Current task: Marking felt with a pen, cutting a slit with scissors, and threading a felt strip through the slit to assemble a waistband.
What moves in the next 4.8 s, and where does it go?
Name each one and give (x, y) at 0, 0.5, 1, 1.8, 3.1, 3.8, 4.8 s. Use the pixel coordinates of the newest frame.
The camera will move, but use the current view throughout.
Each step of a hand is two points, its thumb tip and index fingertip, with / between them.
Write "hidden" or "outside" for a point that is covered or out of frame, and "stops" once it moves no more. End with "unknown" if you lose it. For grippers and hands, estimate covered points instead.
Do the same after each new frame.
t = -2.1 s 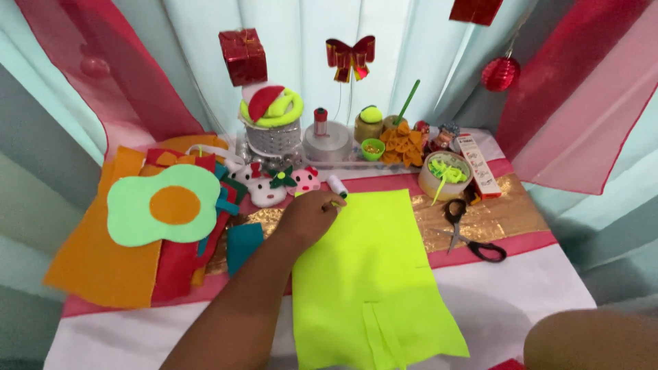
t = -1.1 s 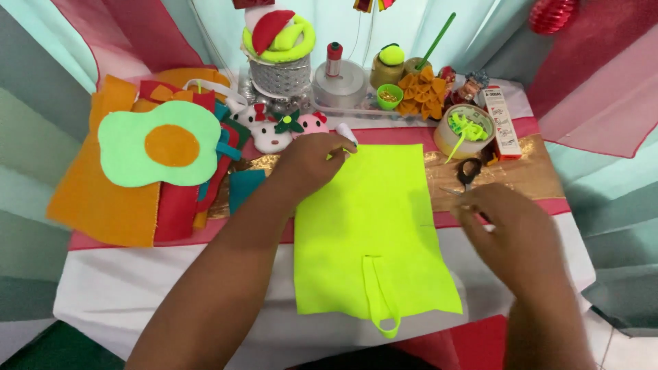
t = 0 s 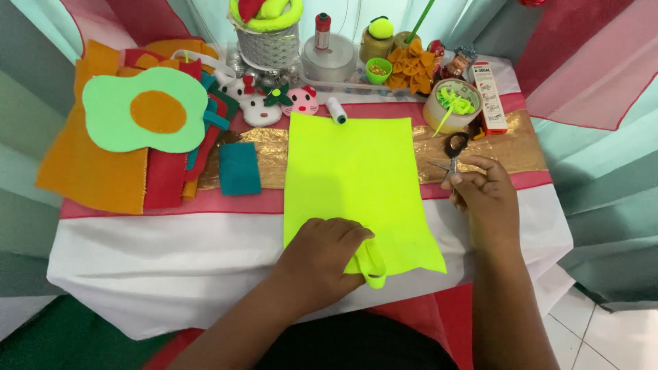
neon yellow felt sheet with strip loop: (356, 195) (355, 194) (354, 188) (353, 189) (357, 158) (360, 162) (361, 168)
sewing needle with white thread: (439, 183) (433, 182) (432, 182) (437, 191) (364, 141) (368, 146) (366, 151)
left hand: (364, 276)/(369, 237) (363, 249)/(367, 230) (360, 244)/(362, 225) (359, 233)/(363, 232) (334, 131)/(331, 131) (333, 137)/(333, 134) (348, 139)/(343, 139)
right hand: (455, 176)/(462, 164) (450, 181)/(462, 153) (449, 185)/(462, 155) (444, 195)/(451, 189) (373, 141)/(375, 142) (376, 147)/(381, 148) (374, 152)/(377, 151)

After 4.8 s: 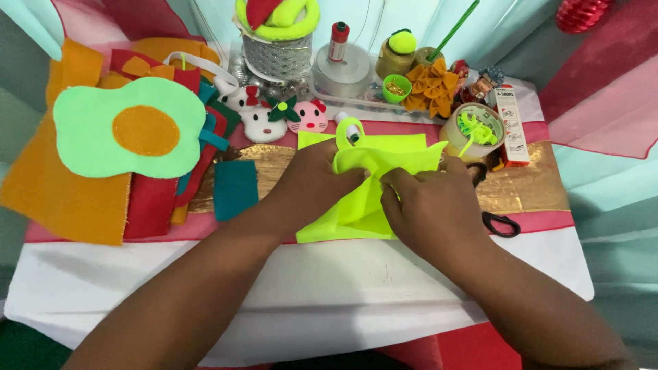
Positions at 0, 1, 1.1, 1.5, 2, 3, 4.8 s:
neon yellow felt sheet with strip loop: (368, 191) (375, 214) (375, 214) (373, 218) stops
sewing needle with white thread: (379, 181) hidden hidden hidden (386, 251) (387, 249) hidden
left hand: (361, 169)/(354, 166) (407, 273)/(395, 289) (399, 282)/(388, 299) (394, 285)/(386, 303) (393, 281)/(386, 296) (388, 278)/(379, 295) (383, 264)/(379, 282)
right hand: (389, 184)/(391, 181) (407, 267)/(416, 259) (401, 268)/(410, 262) (392, 274)/(403, 275) (406, 296)/(421, 306) (397, 255)/(386, 247) (612, 213)/(573, 196)

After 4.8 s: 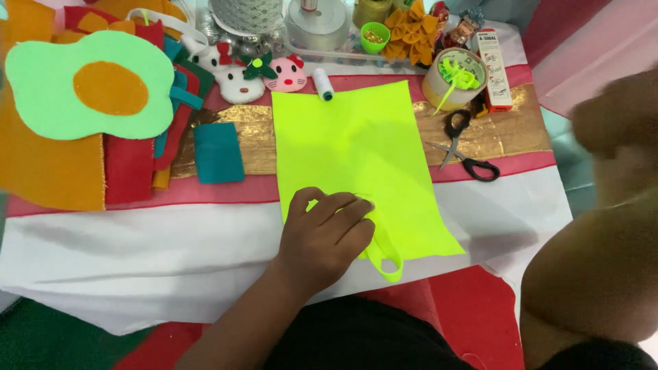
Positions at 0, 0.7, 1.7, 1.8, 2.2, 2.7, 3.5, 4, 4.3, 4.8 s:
neon yellow felt sheet with strip loop: (355, 173) (354, 171) (353, 172) (353, 172) (362, 187) (363, 180) (363, 180) (362, 180) (358, 184) (363, 181)
sewing needle with white thread: hidden (374, 194) (368, 199) (367, 199) hidden hidden hidden (360, 172) (362, 177) (362, 180)
left hand: (366, 212)/(363, 230) (361, 208)/(358, 229) (364, 209)/(357, 229) (363, 210)/(357, 229) (353, 169)/(353, 150) (347, 155)/(350, 128) (352, 153)/(351, 130) (354, 159)/(347, 137) (362, 163)/(352, 143) (350, 159)/(346, 142)
right hand: (583, 129)/(547, 120) (402, 193)/(379, 182) (386, 193)/(370, 191) (384, 195)/(368, 194) (375, 154)/(358, 160) (371, 157)/(358, 154) (377, 141)/(353, 121) (431, 150)/(428, 138) (370, 179)/(376, 176) (510, 361)/(504, 359)

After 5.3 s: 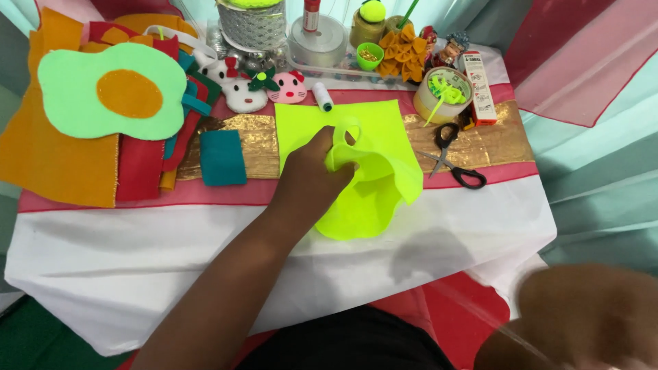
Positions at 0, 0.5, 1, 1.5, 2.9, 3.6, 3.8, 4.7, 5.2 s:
neon yellow felt sheet with strip loop: (362, 185) (356, 188) (357, 193) (360, 192) (368, 173) (367, 181) (367, 180) (364, 175) (365, 175)
left hand: (346, 166)/(346, 145) (354, 169)/(352, 145) (355, 174)/(353, 147) (359, 175)/(358, 146) (361, 180)/(364, 151) (359, 185)/(359, 152) (359, 189)/(359, 153) (356, 193)/(352, 158) (361, 193)/(353, 166)

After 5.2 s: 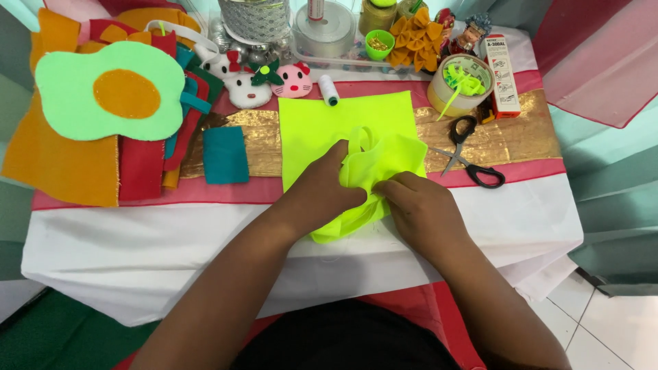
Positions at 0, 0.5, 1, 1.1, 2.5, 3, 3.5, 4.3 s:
sewing needle with white thread: (372, 189) (375, 191) (376, 193) (377, 194) (378, 195) (379, 190) (378, 193) (388, 184)
left hand: (361, 194)/(355, 164) (356, 194)/(354, 164) (363, 199)/(366, 160) (361, 198)/(364, 158) (362, 195)/(361, 155) (356, 190)/(354, 148) (356, 191)/(356, 150) (358, 187)/(360, 147)
right hand: (391, 193)/(378, 191) (390, 195)/(382, 194) (389, 193)/(382, 195) (388, 194)/(383, 195) (390, 192)/(382, 188) (390, 187)/(382, 185) (388, 190)/(381, 192) (399, 184)/(407, 156)

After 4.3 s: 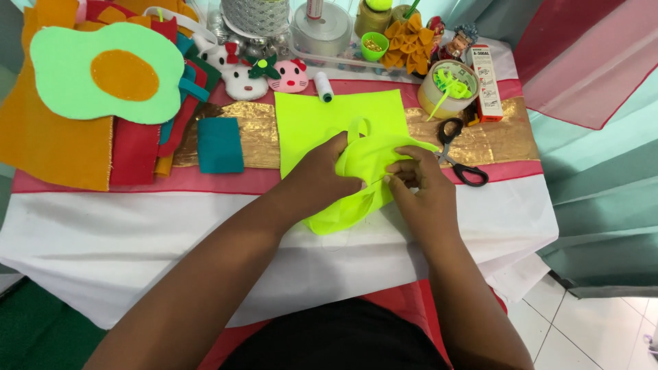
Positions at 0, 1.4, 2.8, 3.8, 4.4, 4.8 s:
sewing needle with white thread: (380, 179) (376, 182) (306, 352) (418, 209) (590, 171) (373, 183)
left hand: (353, 180)/(354, 142) (360, 181)/(361, 139) (354, 167)/(340, 126) (350, 171)/(345, 135) (359, 175)/(336, 128) (345, 171)/(341, 134)
right hand: (392, 179)/(400, 152) (385, 193)/(378, 176) (331, 357)/(332, 360) (435, 218)/(437, 216) (614, 170)/(621, 195) (389, 188)/(381, 185)

